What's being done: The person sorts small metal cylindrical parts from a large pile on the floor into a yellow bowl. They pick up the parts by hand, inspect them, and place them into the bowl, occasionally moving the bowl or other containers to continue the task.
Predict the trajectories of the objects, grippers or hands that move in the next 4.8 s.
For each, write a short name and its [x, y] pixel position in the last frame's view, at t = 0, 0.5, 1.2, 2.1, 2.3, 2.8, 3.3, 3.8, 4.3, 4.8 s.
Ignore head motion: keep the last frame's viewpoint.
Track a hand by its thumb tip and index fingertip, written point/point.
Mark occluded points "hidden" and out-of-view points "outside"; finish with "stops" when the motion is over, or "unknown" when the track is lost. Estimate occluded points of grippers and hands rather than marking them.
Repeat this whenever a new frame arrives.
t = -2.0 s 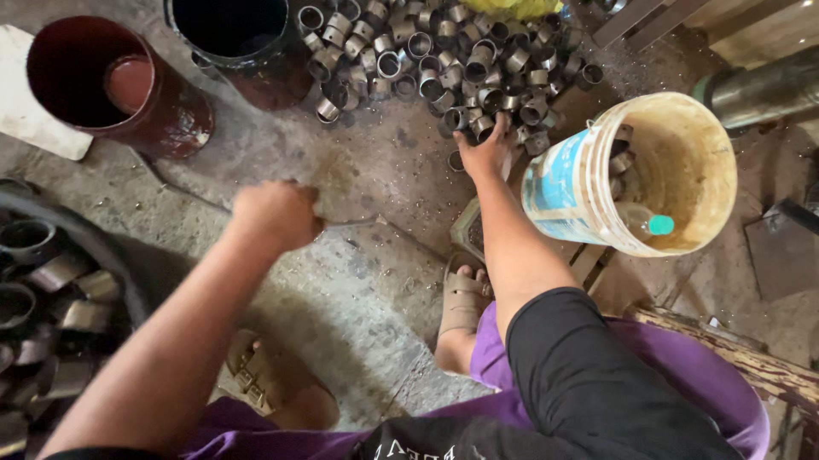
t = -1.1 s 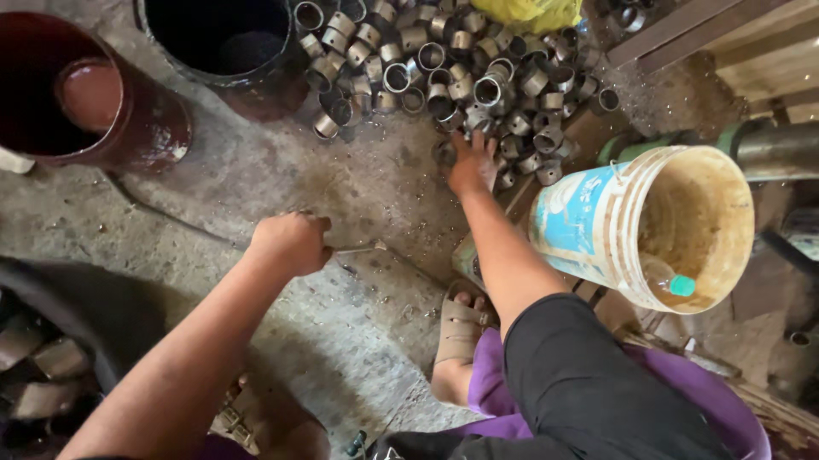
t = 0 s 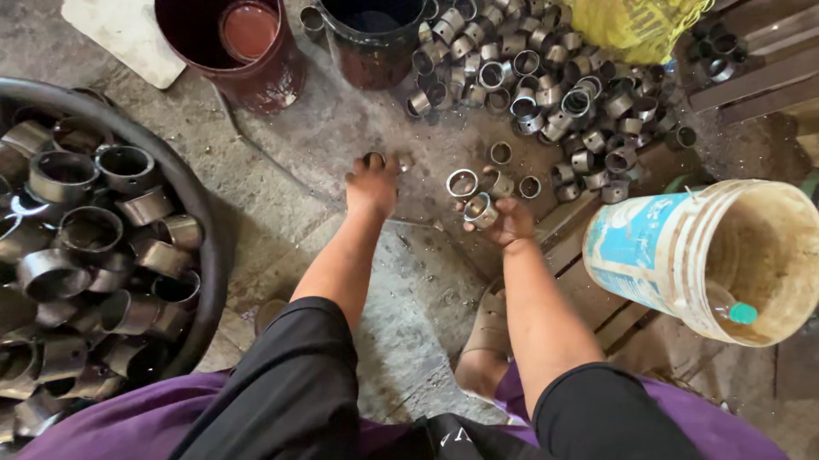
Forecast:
handful of metal rings: [477, 194] [496, 189] [498, 202] [407, 177] [375, 199] [231, 293] [150, 381] [128, 374] [33, 425] outside
handful of metal rings: [376, 164] [373, 151] hidden [89, 259] outside [38, 420] [25, 393] outside outside outside
left hand: [389, 183]/[392, 157] [404, 156]/[397, 145] [342, 203]/[350, 185] [122, 291]/[120, 263] outside [62, 432]/[24, 400] [24, 394]/[10, 381] outside outside outside
right hand: [502, 203]/[483, 172] [522, 201]/[505, 165] [522, 212]/[506, 179] [412, 181]/[408, 159] [380, 206]/[374, 173] [227, 312]/[207, 245] [154, 408]/[105, 350] [127, 403]/[83, 338] [38, 456]/outside outside

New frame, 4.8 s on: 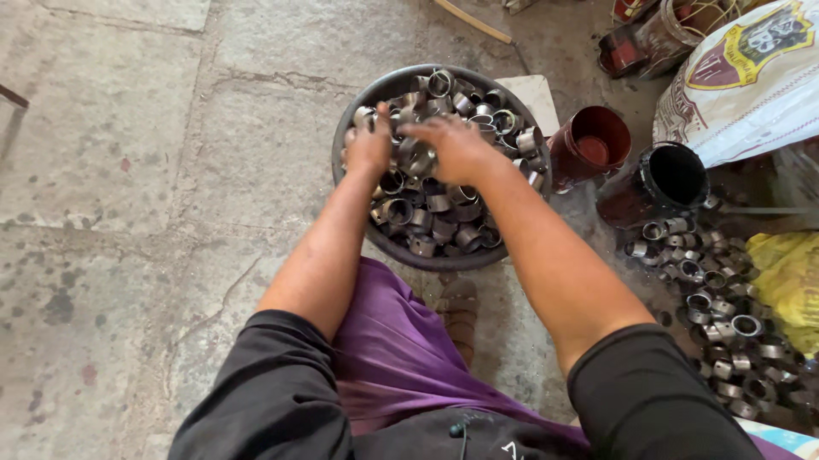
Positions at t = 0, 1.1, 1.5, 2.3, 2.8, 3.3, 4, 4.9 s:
handful of metal rings: hidden hidden hidden [711, 257] [684, 260] [674, 282] [673, 180] [488, 98]
handful of metal rings: hidden hidden hidden hidden [696, 350] [700, 339] [677, 289] [672, 300]
left hand: [385, 108]/[368, 116] [437, 114]/[392, 87] [606, 268]/[622, 230] [676, 283]/[716, 273] [661, 271]/[679, 267] [668, 293]/[670, 281] [649, 204]/[656, 172] [489, 112]/[483, 99]
right hand: [437, 175]/[403, 126] [607, 287]/[612, 276] [581, 333]/[588, 320] [680, 371]/[712, 360] [684, 356]/[686, 344] [700, 336]/[700, 339] [712, 283]/[689, 278] [699, 288]/[684, 290]

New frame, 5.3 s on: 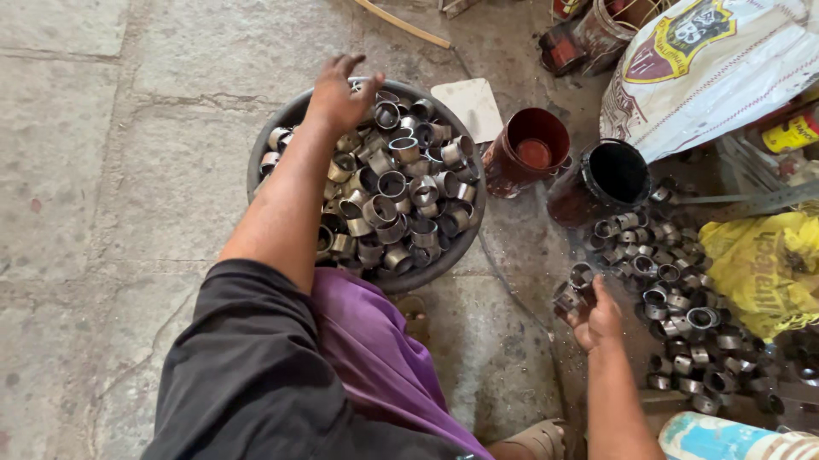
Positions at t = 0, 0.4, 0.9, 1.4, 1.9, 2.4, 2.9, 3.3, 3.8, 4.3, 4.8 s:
handful of metal rings: [575, 291] [526, 174] [361, 125] [355, 100] [301, 76] [313, 80] [326, 84] [329, 82] [295, 108] [312, 73] [329, 50]
left hand: [384, 76]/[363, 55] [543, 166]/[529, 147] [385, 153]/[352, 108] [368, 112]/[352, 93] [304, 67]/[302, 61] [319, 51]/[314, 59] [337, 81]/[319, 66] [337, 87]/[321, 72] [305, 123]/[287, 115] [327, 80]/[306, 58] [351, 63]/[322, 33]
right hand: [600, 279]/[583, 279] [551, 171]/[539, 158] [511, 221]/[512, 207] [575, 269]/[573, 263] [571, 272]/[569, 269] [571, 276]/[571, 272] [560, 268]/[559, 264] [554, 273]/[554, 268] [552, 275]/[552, 270] [558, 273]/[559, 269] [560, 274]/[561, 270]

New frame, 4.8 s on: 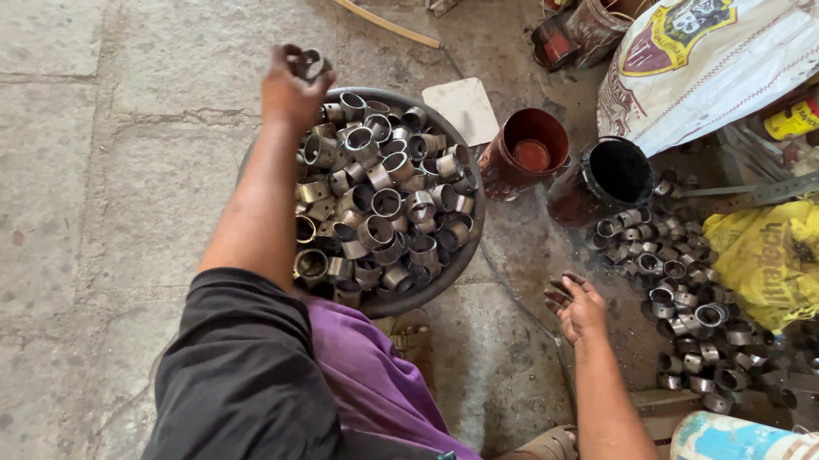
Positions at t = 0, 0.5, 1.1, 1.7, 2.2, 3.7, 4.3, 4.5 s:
yellow bowl: hidden hidden hidden hidden outside outside outside [690, 369]
handful of metal rings: [308, 66] [360, 106] hidden hidden hidden hidden hidden hidden
left hand: [332, 79]/[300, 49] [325, 97]/[308, 92] [352, 92]/[337, 94] [483, 210]/[482, 174] [517, 312]/[525, 274] [464, 310]/[471, 273] [603, 317]/[606, 285] [526, 276]/[535, 255]
right hand: [566, 280]/[567, 276] [576, 291]/[576, 286] [585, 289]/[586, 286] [629, 313]/[630, 300] outside outside outside/[754, 429] outside

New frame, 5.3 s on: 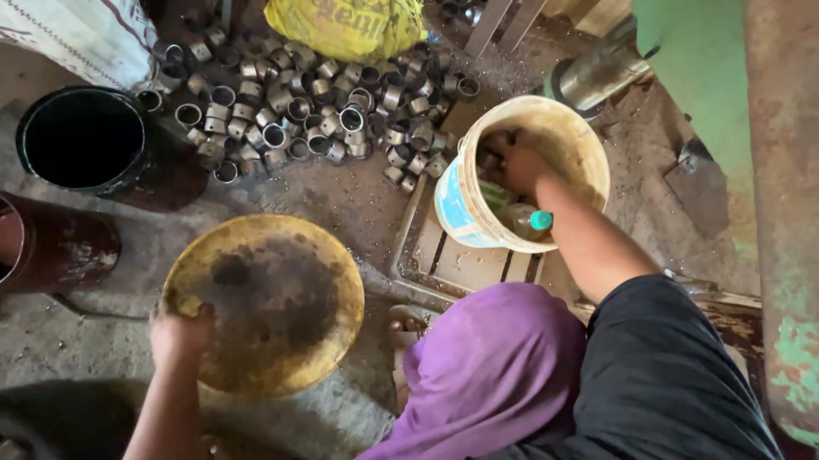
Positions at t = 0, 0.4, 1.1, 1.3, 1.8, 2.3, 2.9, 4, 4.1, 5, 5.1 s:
handful of metal rings: hidden hidden hidden [485, 178] [503, 186] [408, 252] [347, 317] [394, 318] [397, 322] [336, 414] [311, 433]
left hand: [207, 302]/[170, 289] [247, 288]/[216, 273] [238, 301]/[221, 289] [252, 305]/[238, 290] [309, 289]/[300, 268] [354, 216]/[410, 202] [323, 291]/[359, 283] [421, 356]/[408, 337] [424, 361]/[412, 339] [346, 441]/[352, 421] [335, 454]/[342, 412]
right hand: [486, 164]/[482, 140] [493, 175]/[489, 151] [495, 181]/[499, 154] [490, 197]/[485, 169] [498, 198]/[497, 180] [424, 260]/[402, 226] [501, 161]/[501, 151] [529, 162]/[530, 148] [533, 164]/[536, 151] [515, 397]/[476, 358] [513, 405]/[474, 366]

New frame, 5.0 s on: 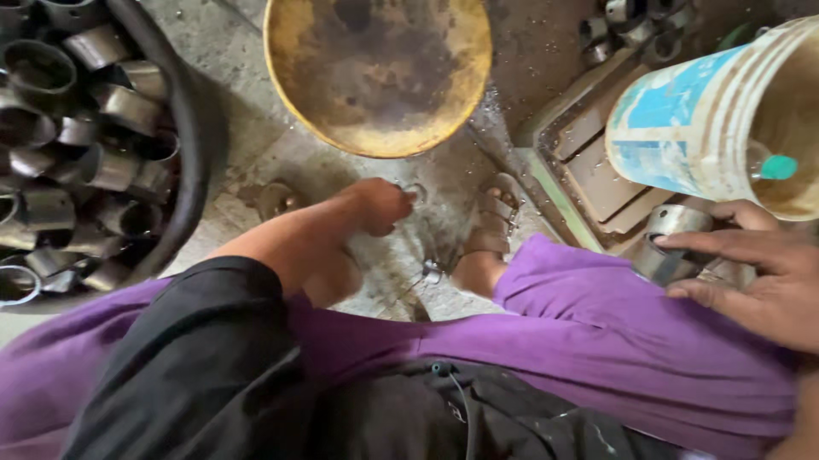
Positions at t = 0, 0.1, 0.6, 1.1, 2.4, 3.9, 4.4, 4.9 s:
white and blue plastic bucket: [723, 121] [723, 121] [723, 121] [723, 121] [723, 121] [723, 121] [722, 155] [687, 149]
handful of metal rings: [412, 197] [378, 197] [430, 243] [434, 253] [312, 44] [363, 6] stops
handful of metal rings: [676, 243] [670, 242] [665, 241] [668, 245] [383, 56] [355, 71] stops
left hand: [384, 225]/[395, 214] [366, 229]/[393, 201] [429, 263]/[431, 251] [423, 269]/[426, 259] [330, 105]/[326, 56] [374, 106]/[369, 79] [685, 155]/[732, 154] [649, 193]/[662, 189]
right hand: [677, 290]/[671, 235] [660, 295]/[652, 241] [663, 281]/[663, 228] [668, 295]/[668, 233] [432, 39]/[419, 25] [809, 100]/outside [670, 163]/[680, 160] [686, 140]/[701, 132]

